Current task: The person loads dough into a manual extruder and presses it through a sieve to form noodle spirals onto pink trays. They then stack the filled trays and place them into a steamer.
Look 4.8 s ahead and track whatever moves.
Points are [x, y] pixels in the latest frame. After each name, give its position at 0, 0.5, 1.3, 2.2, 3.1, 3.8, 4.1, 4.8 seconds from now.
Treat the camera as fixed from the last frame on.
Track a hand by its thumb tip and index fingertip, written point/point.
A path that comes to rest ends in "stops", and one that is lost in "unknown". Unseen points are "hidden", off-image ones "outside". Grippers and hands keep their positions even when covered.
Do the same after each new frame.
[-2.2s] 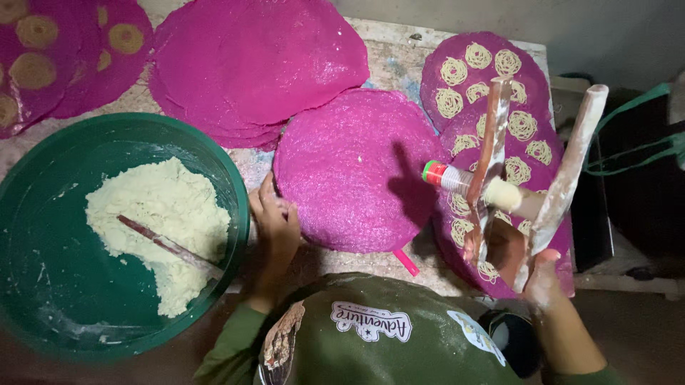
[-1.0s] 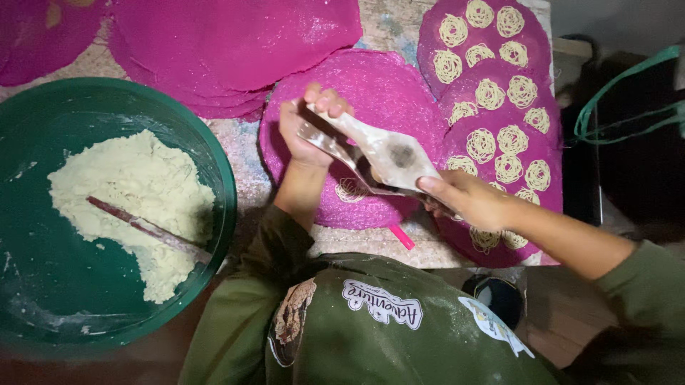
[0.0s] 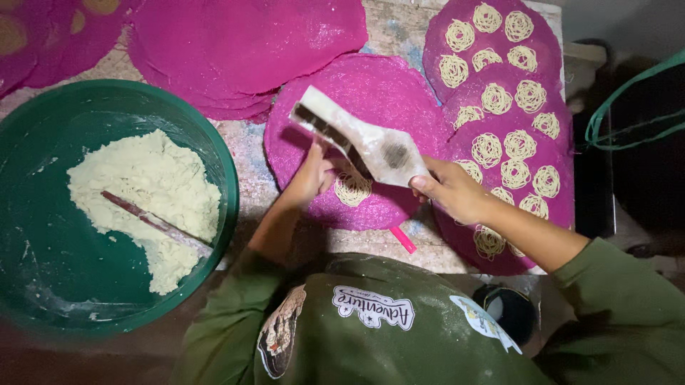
wooden hand-press noodle extruder: [381, 157] [370, 155] [321, 124] [358, 92] [391, 152] [472, 154] [533, 173] [493, 152]
round pink mesh tray: [359, 141] [359, 141] [359, 141] [359, 141] [359, 141] [373, 161] [344, 143] [345, 123]
left hand: [315, 141]/[332, 148] [246, 79]/[295, 73] [205, 87]/[229, 89] [275, 159]/[272, 139] [308, 193]/[318, 166] [302, 199]/[299, 183] [293, 200]/[286, 181] [259, 218]/[259, 217]
right hand: [415, 179]/[415, 183] [411, 153]/[400, 179] [354, 131]/[374, 154] [387, 111]/[385, 129] [429, 166]/[413, 196] [523, 189]/[454, 187] [583, 223]/[507, 199] [540, 188]/[477, 195]

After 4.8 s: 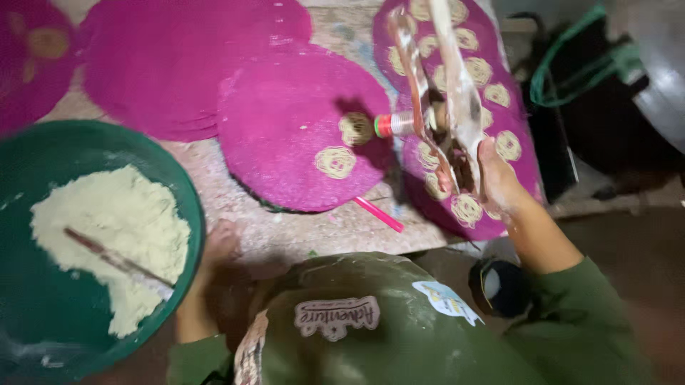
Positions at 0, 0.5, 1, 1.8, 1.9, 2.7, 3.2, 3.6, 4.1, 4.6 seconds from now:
wooden hand-press noodle extruder: [444, 118] [312, 144] [300, 129] [289, 119] [289, 120] [252, 108] [252, 101] [254, 87] [258, 49] [192, 243]
left hand: [242, 228]/[241, 227] [172, 116]/[211, 113] [185, 111]/[213, 123] [229, 109]/[255, 114] [229, 125]/[271, 127] [141, 89]/[165, 103] [150, 86]/[167, 102] [151, 87]/[193, 70] [228, 124]/[205, 110] [165, 253]/[179, 234]
right hand: [490, 141]/[440, 161] [349, 133]/[365, 167] [324, 130]/[344, 145] [320, 125]/[322, 122] [321, 125]/[325, 122] [277, 103]/[287, 106] [272, 95]/[289, 108] [280, 87]/[302, 93] [287, 61]/[299, 76] [219, 226]/[182, 167]

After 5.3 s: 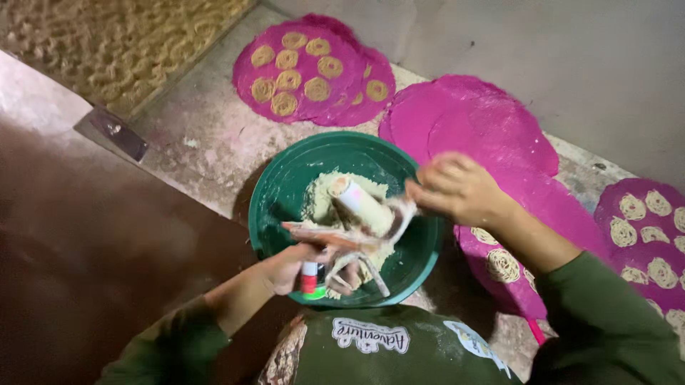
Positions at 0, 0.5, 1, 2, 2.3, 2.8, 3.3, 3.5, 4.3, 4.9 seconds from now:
wooden hand-press noodle extruder: [348, 233] [282, 213] [277, 213] [343, 227] [313, 206] [308, 193] [313, 190] [284, 175] [449, 319] [622, 309]
flat wooden dough stick: [372, 272] [375, 219] [365, 258] [396, 221] [427, 211] [401, 197] [354, 206] [364, 237] [353, 273] [353, 273]
left hand: [316, 257]/[342, 256] [300, 217]/[283, 194] [297, 215]/[281, 194] [357, 241]/[356, 208] [329, 219]/[314, 184] [326, 201]/[314, 168] [327, 202]/[296, 160] [300, 186]/[275, 154] [444, 331]/[451, 300] [579, 250]/[619, 215]
right hand: [420, 203]/[411, 185] [387, 224]/[391, 219] [386, 267]/[375, 254] [373, 240]/[362, 230] [428, 224]/[419, 213] [403, 207]/[384, 186] [368, 222]/[357, 197] [370, 247]/[357, 231] [516, 361]/[514, 349] [659, 330]/[601, 355]

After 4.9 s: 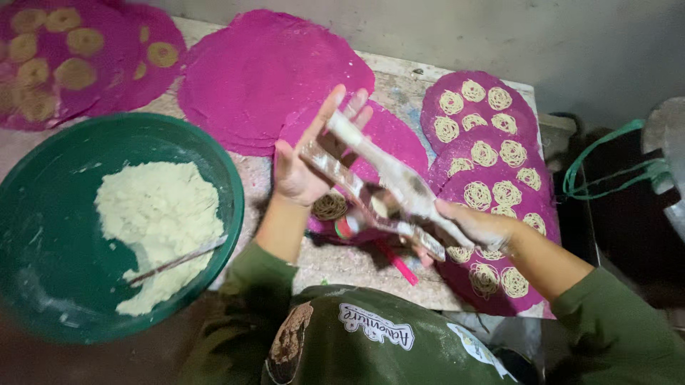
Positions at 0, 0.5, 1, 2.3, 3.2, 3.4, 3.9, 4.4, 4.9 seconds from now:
wooden hand-press noodle extruder: [392, 197] [369, 155] [370, 152] [334, 118] [321, 101] [320, 101] [346, 89] [347, 94] [348, 97]
left hand: [301, 158]/[348, 108] [288, 96]/[304, 106] [291, 94]/[306, 106] [234, 60]/[264, 71] [233, 70]/[254, 78] [236, 75]/[270, 69] [287, 110]/[285, 109] [265, 51]/[290, 62] [272, 57]/[291, 67]
right hand: [437, 202]/[414, 241] [395, 164]/[399, 185] [394, 158]/[402, 186] [363, 119]/[375, 151] [344, 104]/[363, 122] [344, 104]/[359, 121] [368, 97]/[374, 122] [368, 93]/[376, 106] [371, 95]/[375, 111]

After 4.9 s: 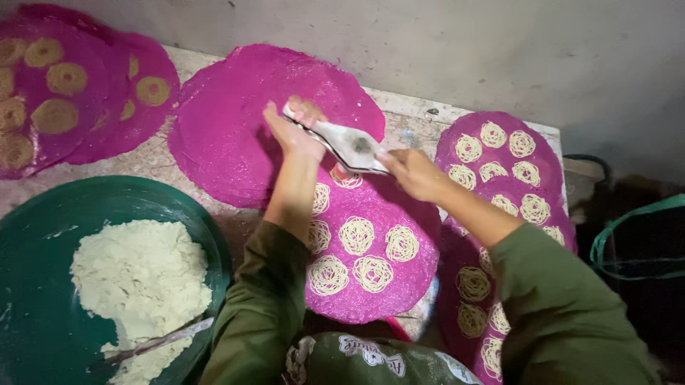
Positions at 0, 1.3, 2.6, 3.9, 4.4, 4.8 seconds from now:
wooden hand-press noodle extruder: [354, 150] [331, 214] [72, 291] outside outside outside
round pink mesh tray: [361, 237] [361, 237] [371, 229] [376, 200] stops
flat wooden dough stick: [161, 341] [161, 341] [161, 341] [169, 321] [154, 303] [162, 278]
left hand: [272, 102]/[293, 115] [344, 248]/[358, 212] [96, 318]/[102, 303] [19, 327]/outside [22, 328]/outside [27, 330]/outside
right hand: [381, 152]/[384, 164] [373, 267]/[391, 223] [393, 168]/[386, 159] [182, 300]/[180, 282] [200, 289]/[193, 275] [192, 274]/[189, 263]

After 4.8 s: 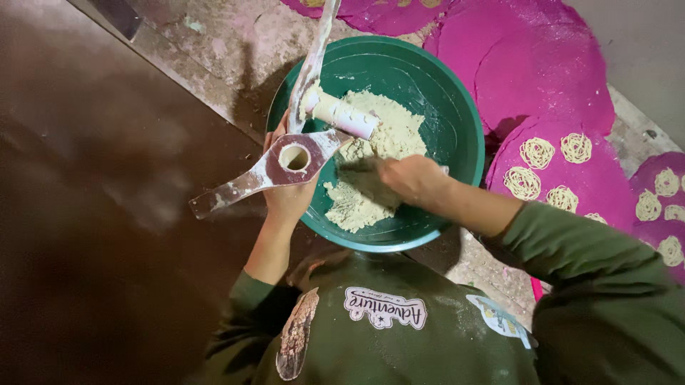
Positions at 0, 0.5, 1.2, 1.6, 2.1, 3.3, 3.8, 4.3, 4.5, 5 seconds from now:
wooden hand-press noodle extruder: [295, 152] [296, 149] [365, 166] [366, 149] [358, 143] [361, 150] [319, 86] [475, 179] [483, 226] [537, 278]
flat wooden dough stick: [394, 167] [385, 216] [436, 169] [438, 169] [461, 148] [471, 181] [384, 184] [345, 210] stops
left hand: [322, 153]/[301, 125] [322, 151]/[304, 125] [375, 178]/[383, 141] [371, 173]/[374, 118] [371, 158]/[377, 116] [360, 160]/[368, 116] [296, 75]/[293, 64] [424, 201]/[441, 189] [449, 232]/[459, 207] [525, 280]/[526, 256]
right hand: [395, 176]/[393, 166] [406, 229]/[380, 214] [405, 187]/[399, 175] [400, 175]/[394, 161] [416, 168]/[408, 158] [427, 183]/[420, 173] [381, 189]/[374, 166] [618, 147]/[541, 96] [584, 261]/[599, 217] [577, 333]/[545, 266]

